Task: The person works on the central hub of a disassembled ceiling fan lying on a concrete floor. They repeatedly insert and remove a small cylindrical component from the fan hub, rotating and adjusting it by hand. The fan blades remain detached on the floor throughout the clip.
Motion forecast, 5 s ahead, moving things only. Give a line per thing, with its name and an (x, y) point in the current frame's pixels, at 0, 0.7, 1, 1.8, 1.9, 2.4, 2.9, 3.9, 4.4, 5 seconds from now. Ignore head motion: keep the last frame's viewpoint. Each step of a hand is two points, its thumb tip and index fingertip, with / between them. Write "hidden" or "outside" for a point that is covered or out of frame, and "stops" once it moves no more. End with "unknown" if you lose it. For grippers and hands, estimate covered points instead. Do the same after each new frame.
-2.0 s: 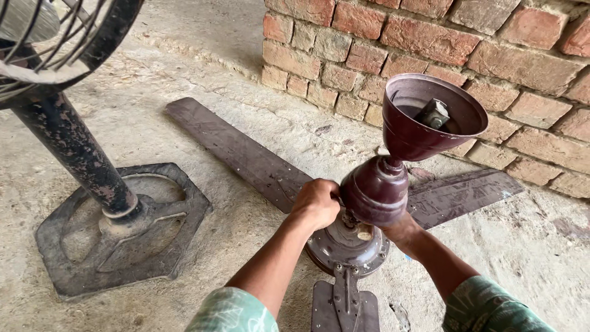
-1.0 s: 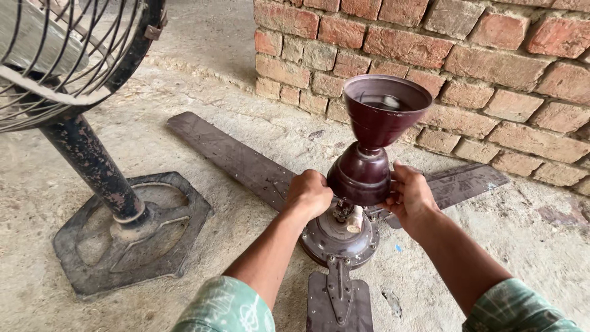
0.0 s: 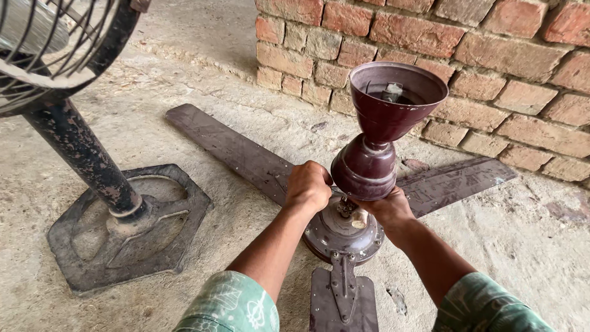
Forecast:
maroon ceiling fan: (348, 208) (345, 206) (344, 210) (343, 212) (343, 214) (340, 226) (341, 223) (335, 228) stops
thin metal hand tool: (335, 191) (312, 176) (316, 189) (322, 185) (321, 186) (321, 196) (322, 208) (304, 238) (321, 239) (326, 237)
left hand: (322, 189)/(329, 187) (314, 190)/(302, 198) (300, 201)/(302, 186) (303, 191)/(311, 180) (301, 189)/(308, 181) (291, 213)/(296, 197) (311, 206)/(303, 217) (303, 239)/(306, 236) (314, 233)/(310, 232) (323, 235)/(318, 237)
right hand: (353, 199)/(354, 189) (354, 199)/(355, 195) (347, 200)/(349, 196) (352, 203)/(355, 196) (351, 202)/(353, 199) (350, 212)/(350, 207) (356, 223)/(356, 208) (345, 222)/(346, 209) (342, 217)/(343, 208) (345, 213)/(345, 202)

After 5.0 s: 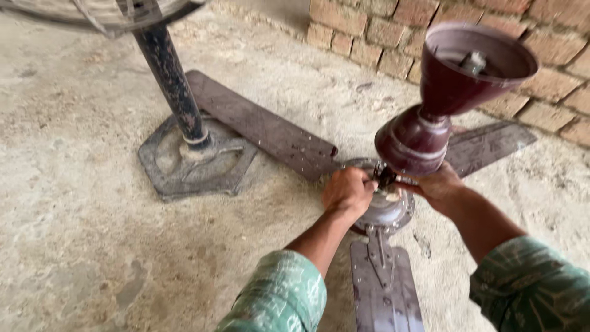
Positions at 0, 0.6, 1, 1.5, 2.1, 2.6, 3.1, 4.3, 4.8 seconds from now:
thin metal hand tool: (376, 187) (366, 167) (365, 178) (365, 188) (363, 189) (365, 189) (365, 191) stops
left hand: (374, 185)/(368, 187) (360, 172)/(359, 174) (362, 177)/(363, 174) (356, 189)/(358, 187) (356, 194)/(354, 191) (350, 187)/(351, 190) (344, 189)/(350, 189) (347, 197)/(350, 197) (346, 193)/(349, 196)
right hand: (397, 169)/(398, 159) (400, 173)/(397, 165) (398, 169)/(396, 161) (398, 168)/(397, 160) (393, 171)/(394, 163) (395, 172)/(392, 163) (399, 169)/(396, 159) (405, 167)/(399, 157) (414, 160)/(407, 157)

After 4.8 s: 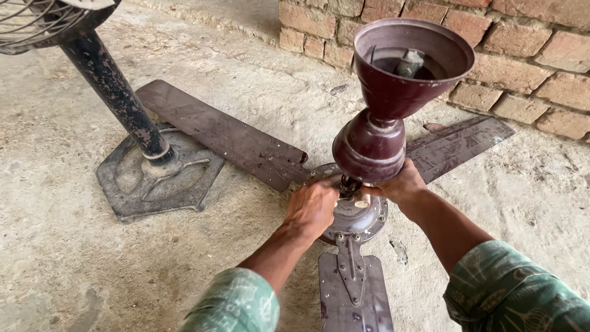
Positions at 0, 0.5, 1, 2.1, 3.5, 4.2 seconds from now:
left hand: (320, 197)/(324, 200) (319, 199)/(322, 202) (321, 196)/(326, 198) (334, 202)/(336, 208) (318, 196)/(327, 197) (323, 197)/(322, 204)
right hand: (387, 158)/(382, 155) (387, 157)/(380, 155) (394, 154)/(375, 154) (385, 157)/(370, 152) (379, 163)/(368, 157) (378, 162)/(366, 159)

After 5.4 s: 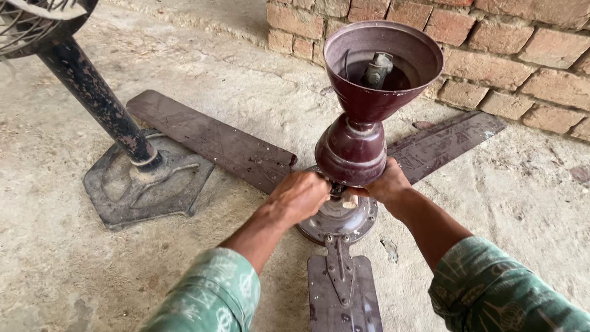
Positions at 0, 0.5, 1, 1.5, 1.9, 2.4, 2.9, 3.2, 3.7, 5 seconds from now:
thin metal hand tool: (331, 196) (327, 192) (324, 188) (324, 202) (339, 203) (315, 177) (327, 203) (328, 202) stops
left hand: (313, 187)/(309, 196) (311, 195)/(309, 203) (313, 192)/(309, 203) (310, 196)/(309, 204) (330, 203)/(326, 206) (309, 178)/(306, 181) (316, 198)/(317, 200) (321, 204)/(316, 198) (318, 200)/(315, 202) (326, 207)/(323, 208)
right hand: (360, 168)/(351, 159) (360, 166)/(350, 159) (356, 171)/(349, 161) (375, 158)/(356, 157) (376, 159)/(364, 155) (362, 167)/(354, 157) (366, 166)/(366, 156) (355, 170)/(352, 160) (376, 161)/(359, 154) (374, 157)/(355, 151)

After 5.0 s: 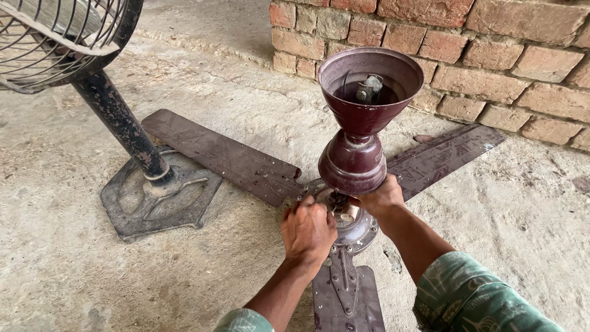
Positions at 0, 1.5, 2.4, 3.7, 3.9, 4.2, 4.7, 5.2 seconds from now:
thin metal hand tool: (332, 211) (342, 221) (337, 211) hidden hidden hidden hidden hidden
left hand: (329, 219)/(326, 220) (338, 223)/(338, 230) (331, 218)/(335, 226) (320, 222)/(326, 210) (323, 219)/(328, 211) (323, 222)/(326, 216) (326, 218)/(327, 217) (327, 225)/(323, 230)
right hand: (374, 171)/(356, 166) (378, 172)/(358, 166) (388, 178)/(368, 172) (378, 171)/(356, 166) stops

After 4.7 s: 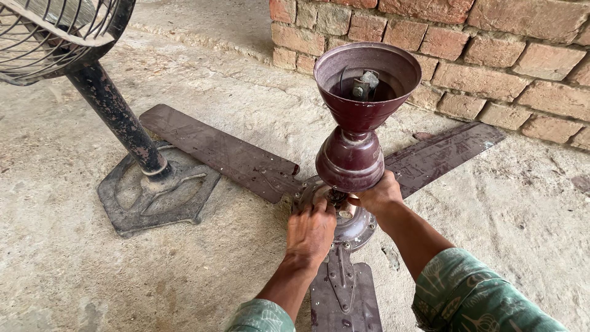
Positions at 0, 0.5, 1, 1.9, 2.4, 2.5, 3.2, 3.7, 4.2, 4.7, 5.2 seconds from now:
left hand: (324, 214)/(324, 213) (324, 221)/(320, 226) (333, 219)/(330, 221) (320, 211)/(324, 221) (324, 212)/(324, 225) (323, 216)/(322, 222) (313, 215)/(315, 220) (313, 213)/(318, 225) (322, 221)/(322, 228) (330, 214)/(325, 222) (316, 214)/(319, 230)

